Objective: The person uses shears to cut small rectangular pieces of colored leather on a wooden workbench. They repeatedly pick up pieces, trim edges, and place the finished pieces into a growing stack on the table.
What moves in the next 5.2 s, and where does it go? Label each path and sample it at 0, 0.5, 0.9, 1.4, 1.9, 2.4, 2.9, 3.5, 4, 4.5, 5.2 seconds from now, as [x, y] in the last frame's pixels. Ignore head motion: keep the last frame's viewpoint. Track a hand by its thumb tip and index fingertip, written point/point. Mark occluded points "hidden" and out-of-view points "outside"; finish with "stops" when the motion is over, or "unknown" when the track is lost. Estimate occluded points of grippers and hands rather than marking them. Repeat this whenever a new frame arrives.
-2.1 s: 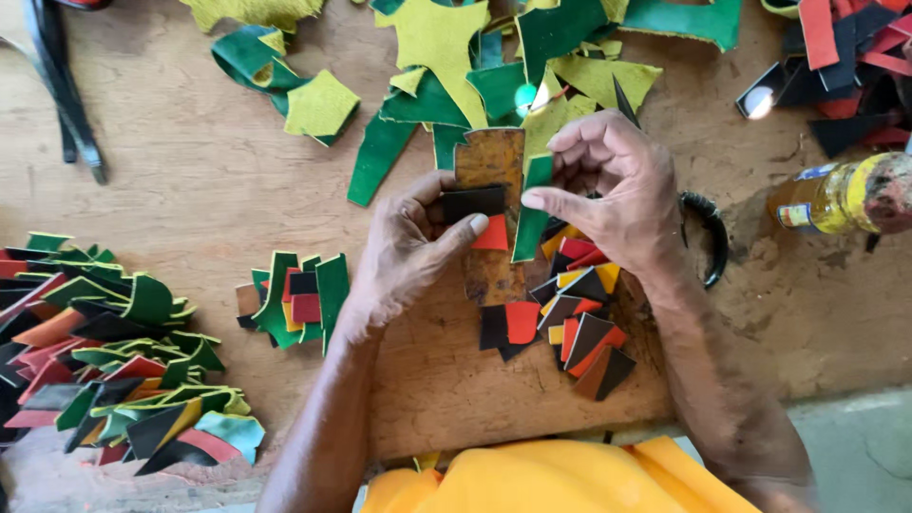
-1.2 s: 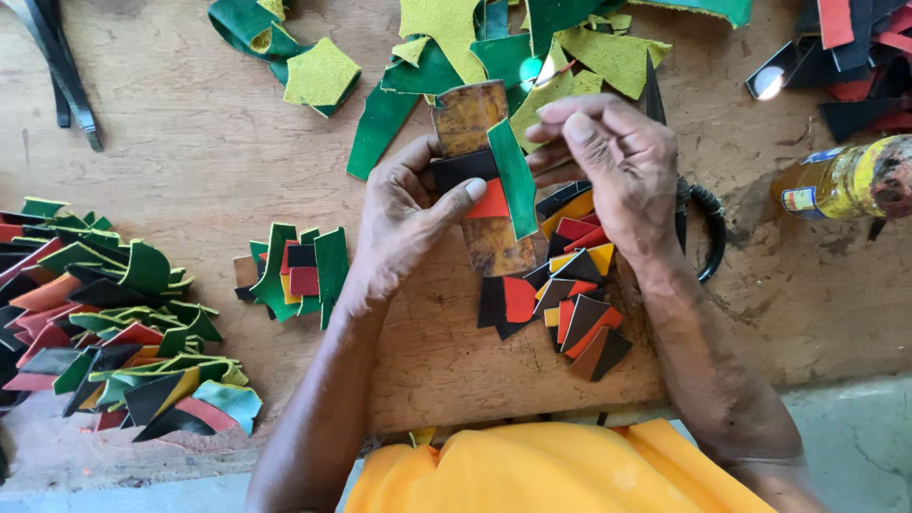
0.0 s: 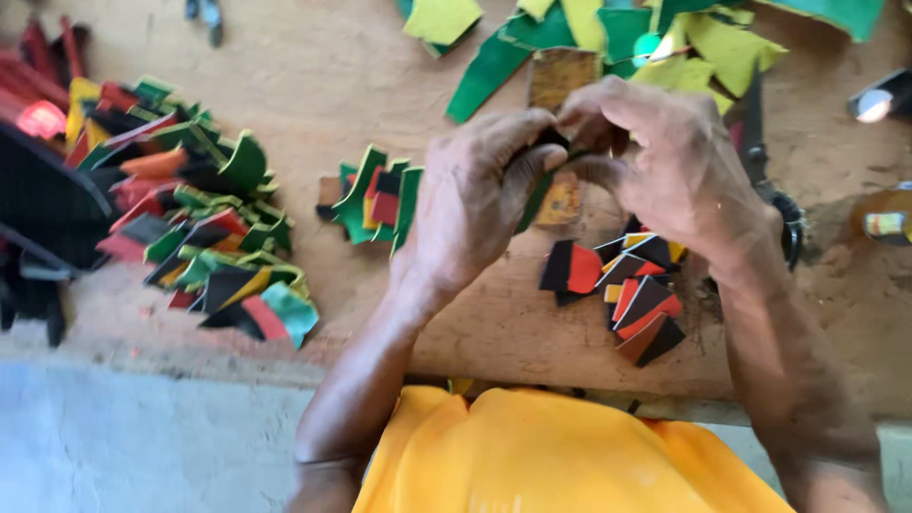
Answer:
black and red leather piece: [550, 145] [428, 209] [417, 208] [404, 207] stops
narrow green leather strip: [536, 200] [443, 229] [422, 194] [426, 206] [430, 217] stops
black and red leather piece: [571, 266] [571, 266] [571, 266] [569, 271] [571, 212] [586, 181] [583, 181] [592, 190] [587, 184] [564, 202] [573, 202]
left hand: [557, 156]/[549, 126] [434, 204]/[418, 188] [433, 216]/[409, 168] [516, 198]/[495, 152] [554, 164]/[555, 147] [568, 185]/[564, 146] [574, 188]/[560, 146] [557, 191]/[565, 156] [565, 184]/[571, 158] [546, 149]/[556, 131] [574, 167]/[565, 116]
right hand: [564, 170]/[567, 130] [460, 211]/[455, 183] [438, 198]/[428, 167] [564, 261]/[563, 216] [597, 187]/[593, 175] [600, 202]/[615, 154] [600, 194]/[616, 156] [612, 177]/[619, 151] [615, 178]/[616, 159] [594, 195]/[595, 179] [597, 192]/[597, 174]

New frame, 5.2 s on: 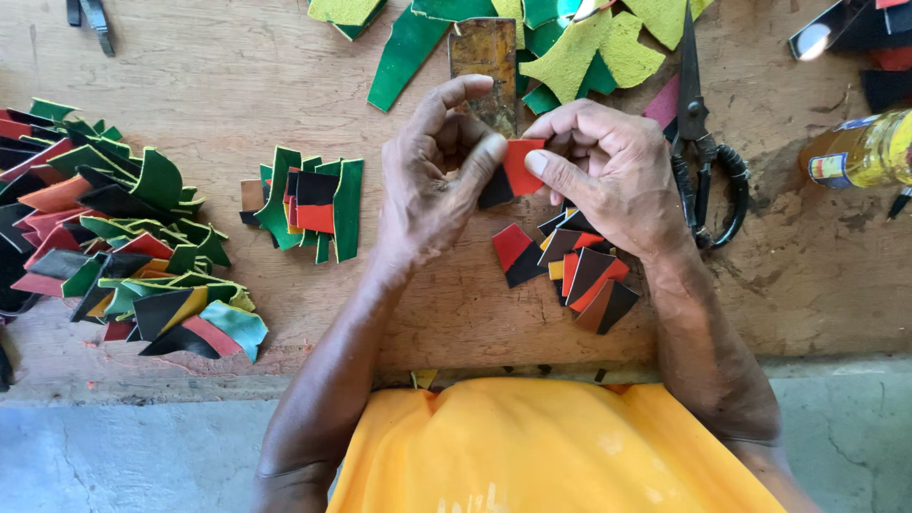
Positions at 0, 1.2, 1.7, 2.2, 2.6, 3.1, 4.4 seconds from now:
black and red leather piece: [510, 171] [513, 131] [518, 130] [514, 143] [528, 124] [567, 91] [554, 5]
black-handled shears: [694, 125] [694, 125] [694, 125] [694, 125] [694, 125] [689, 126] [601, 200]
left hand: [501, 134]/[484, 77] [490, 135]/[487, 101] [473, 124]/[480, 97] [488, 148]/[472, 89] [539, 157]/[525, 99] [573, 135]/[563, 84] [581, 74]/outside
right hand: [531, 158]/[529, 138] [553, 132]/[542, 100] [551, 134]/[549, 104] [545, 143]/[546, 112] [569, 131]/[574, 101] [665, 209]/[713, 161] [554, 278]/[564, 246]

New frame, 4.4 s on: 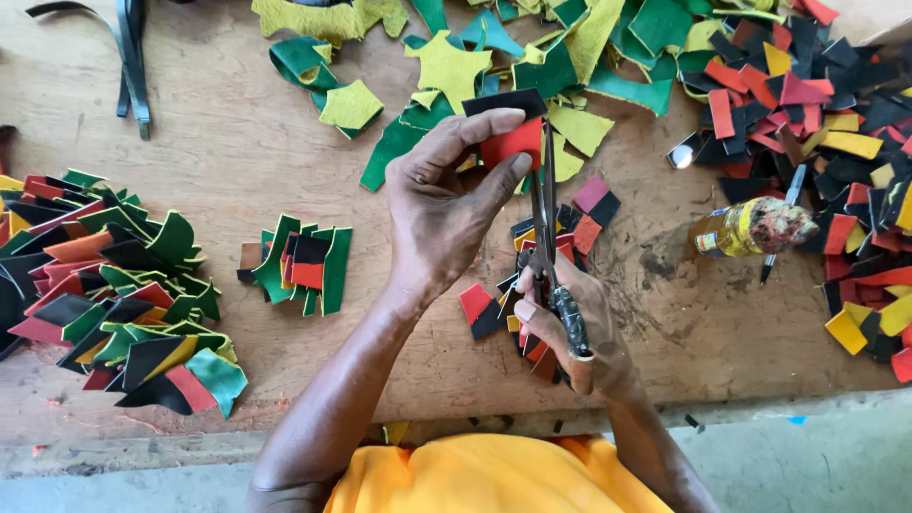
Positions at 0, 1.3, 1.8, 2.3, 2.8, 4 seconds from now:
black and red leather piece: [509, 128] [518, 124] [518, 125] [529, 137] [530, 143] [537, 163]
black-handled shears: [546, 249] [549, 249] [548, 248] [556, 230] [554, 233] [562, 227]
left hand: [526, 164]/[517, 115] [534, 160]/[529, 103] [536, 165]/[529, 108] [541, 177]/[540, 118] [545, 183]/[544, 126] [551, 202]/[551, 147]
right hand: [518, 306]/[523, 289] [524, 289]/[531, 285] [522, 286]/[529, 287] [519, 274]/[531, 273] stops

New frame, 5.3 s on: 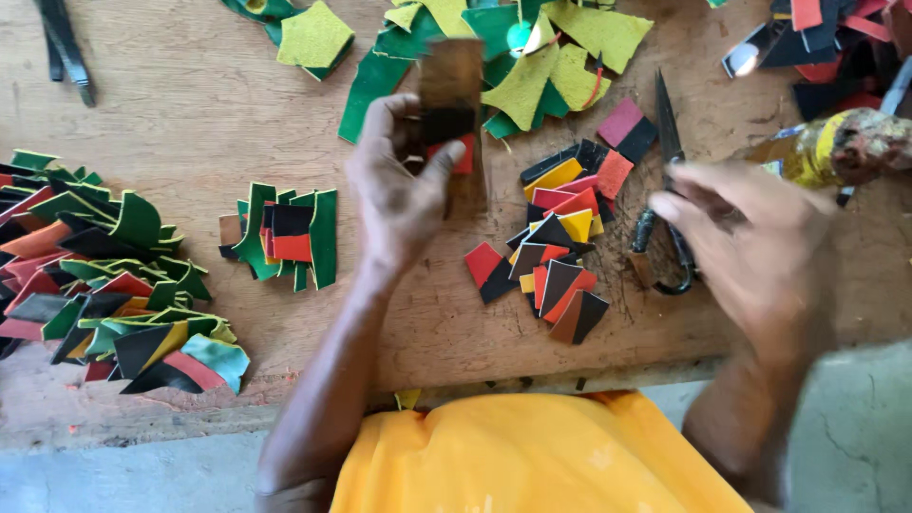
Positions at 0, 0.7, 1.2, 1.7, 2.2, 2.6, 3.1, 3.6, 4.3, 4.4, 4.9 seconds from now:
rusty brown rectangular template: [453, 121] [470, 123] [527, 169] [443, 112] [431, 104] [431, 102] [433, 105] [419, 96] [406, 89] [401, 86] [402, 82]
black and red leather piece: [449, 140] [462, 139] [511, 173] [435, 128] [426, 123] [426, 121] [426, 121] [412, 114] [403, 106] [398, 101] [406, 104]
flared green leather scrap with yellow back: outside outside outside outside [552, 40] [509, 83] [457, 93] [408, 88] [447, 104] [442, 100] [396, 100]
left hand: [459, 145]/[424, 104] [462, 144]/[452, 104] [502, 184]/[509, 146] [439, 127]/[431, 100] [431, 124]/[418, 94] [431, 123]/[420, 90] [430, 123]/[420, 89] [413, 117]/[406, 83] [406, 108]/[391, 75] stops
right hand: [660, 206]/[678, 177] [472, 113]/[488, 86] [629, 14]/[620, 16] [549, 100]/[522, 73] [558, 91]/[561, 32] [536, 125]/[524, 84] [487, 157]/[485, 126] [496, 160]/[491, 136] [506, 152]/[492, 111] [506, 148]/[489, 97] [476, 164]/[462, 101]

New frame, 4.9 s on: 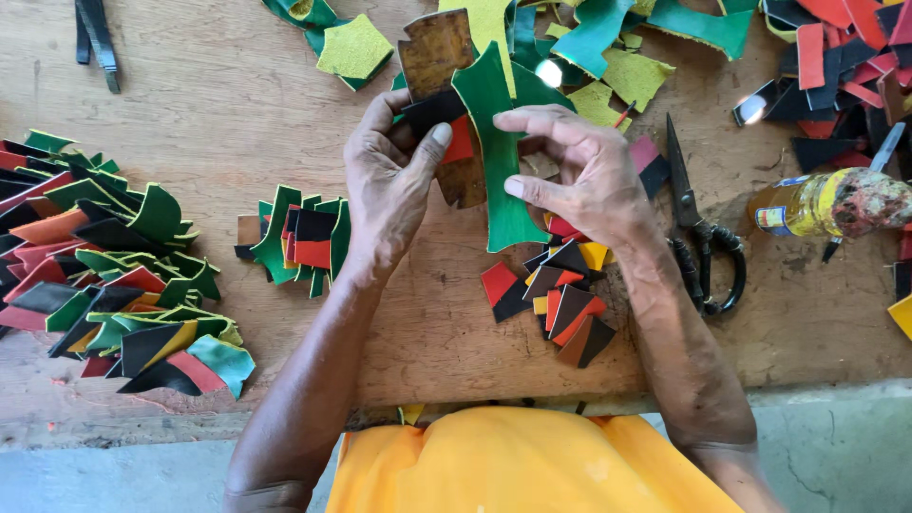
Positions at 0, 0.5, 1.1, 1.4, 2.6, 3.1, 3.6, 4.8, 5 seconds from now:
rusty brown rectangular template: [445, 103] [438, 100] [434, 72] stops
black-handled shears: [688, 217] [688, 217] [688, 217] [688, 217] [688, 217] [688, 217] [698, 207] [599, 282] [605, 278]
flared green leather scrap with yellow back: [499, 145] [495, 146] [536, 167] [513, 187] [510, 151] [507, 151] [514, 166] [561, 163] [567, 180]
left hand: [445, 128]/[431, 93] [446, 121]/[426, 87] [500, 164]/[490, 131] [503, 170]/[485, 127] [501, 174]/[491, 119] [491, 173]/[496, 124] [497, 167]/[500, 150] [546, 156]/[556, 121] [549, 174]/[559, 143]
right hand: [510, 188]/[503, 127] [506, 194]/[502, 126] [552, 128]/[582, 118] [524, 183]/[532, 123] [530, 180]/[536, 127] [536, 155]/[536, 120] [663, 253]/[683, 222] [587, 373]/[557, 309] [589, 366]/[564, 238]

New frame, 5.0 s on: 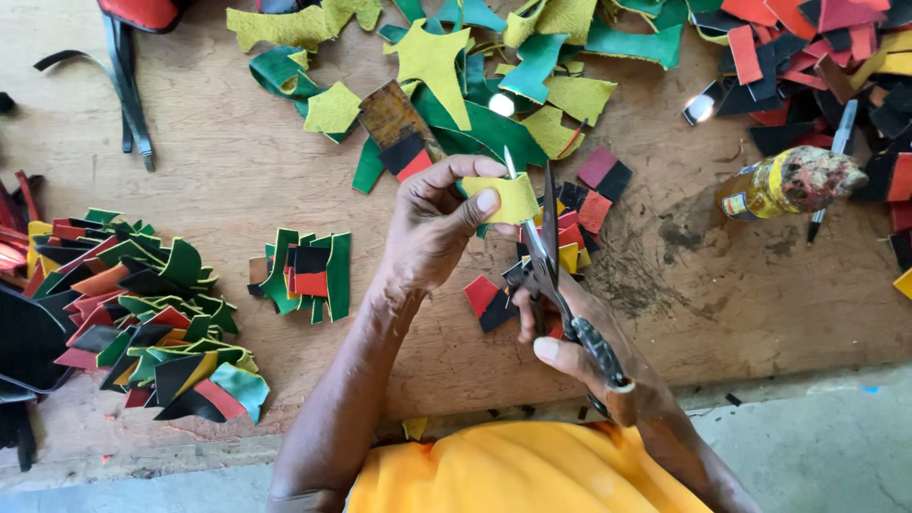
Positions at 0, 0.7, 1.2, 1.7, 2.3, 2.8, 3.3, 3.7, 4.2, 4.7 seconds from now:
black-handled shears: [547, 278] [542, 266] [652, 220] [615, 196] stops
flared green leather scrap with yellow back: [503, 200] [503, 213] [537, 190] [520, 199] [555, 138] [543, 124] [523, 140] [490, 171] [505, 205] [497, 197]
left hand: [491, 198]/[499, 173] [496, 208]/[503, 183] [528, 209]/[527, 168] [504, 211]/[494, 172] [500, 218]/[498, 194] [511, 211]/[508, 193] [491, 206]/[483, 188] [482, 189]/[447, 143] [487, 220]/[476, 193] [495, 221]/[498, 170]
right hand: [541, 356]/[519, 250] [530, 333]/[531, 332] [635, 257]/[669, 257] [551, 237]/[557, 185] [550, 156]/[585, 147] [553, 173]/[566, 137] [532, 181]/[536, 144] [516, 207]/[522, 162] [551, 195]/[566, 142] [606, 221]/[628, 196]

